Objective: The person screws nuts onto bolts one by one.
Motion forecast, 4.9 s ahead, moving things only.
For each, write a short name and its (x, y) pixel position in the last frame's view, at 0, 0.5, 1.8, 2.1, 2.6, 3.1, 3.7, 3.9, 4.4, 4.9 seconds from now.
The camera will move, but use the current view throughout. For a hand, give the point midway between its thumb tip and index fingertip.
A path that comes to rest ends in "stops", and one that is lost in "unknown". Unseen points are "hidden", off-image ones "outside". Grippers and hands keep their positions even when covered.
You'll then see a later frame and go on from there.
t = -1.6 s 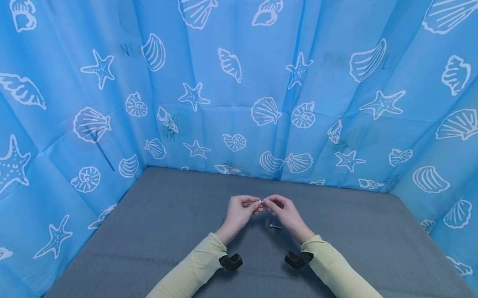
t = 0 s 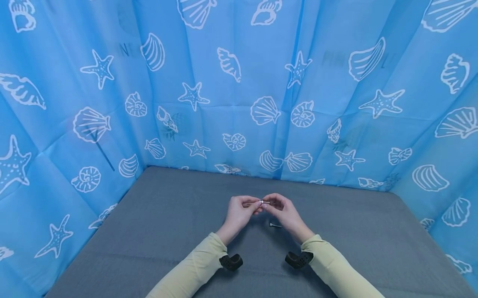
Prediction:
silver bolt: (264, 203) (264, 202) (264, 202) (264, 203) (258, 199) (254, 203) (252, 206) (252, 207) (253, 208) hidden
small silver nut: (262, 202) (261, 202) (261, 202) (261, 203) (255, 198) (250, 203) (249, 205) (249, 206) (250, 207) hidden
left hand: (266, 201) (265, 201) (266, 202) (266, 202) (259, 197) (254, 202) (253, 204) (253, 204) (253, 204) (264, 213)
right hand: (267, 202) (267, 202) (266, 203) (266, 203) (266, 200) (263, 204) (261, 207) (260, 208) (264, 205) (291, 211)

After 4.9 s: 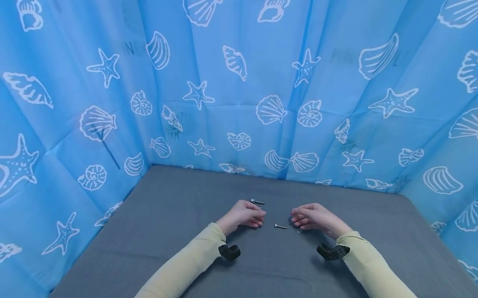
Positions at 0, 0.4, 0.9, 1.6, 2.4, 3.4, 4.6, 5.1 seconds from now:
silver bolt: (280, 226) (280, 226) (281, 227) (281, 226) (278, 211) (270, 203) stops
small silver nut: (300, 231) (300, 231) (299, 231) (300, 230) (292, 214) (276, 203) stops
left hand: (269, 214) (279, 219) (282, 225) (281, 227) (278, 213) (270, 204) stops
right hand: (296, 213) (303, 217) (304, 227) (303, 232) (296, 215) (281, 204) stops

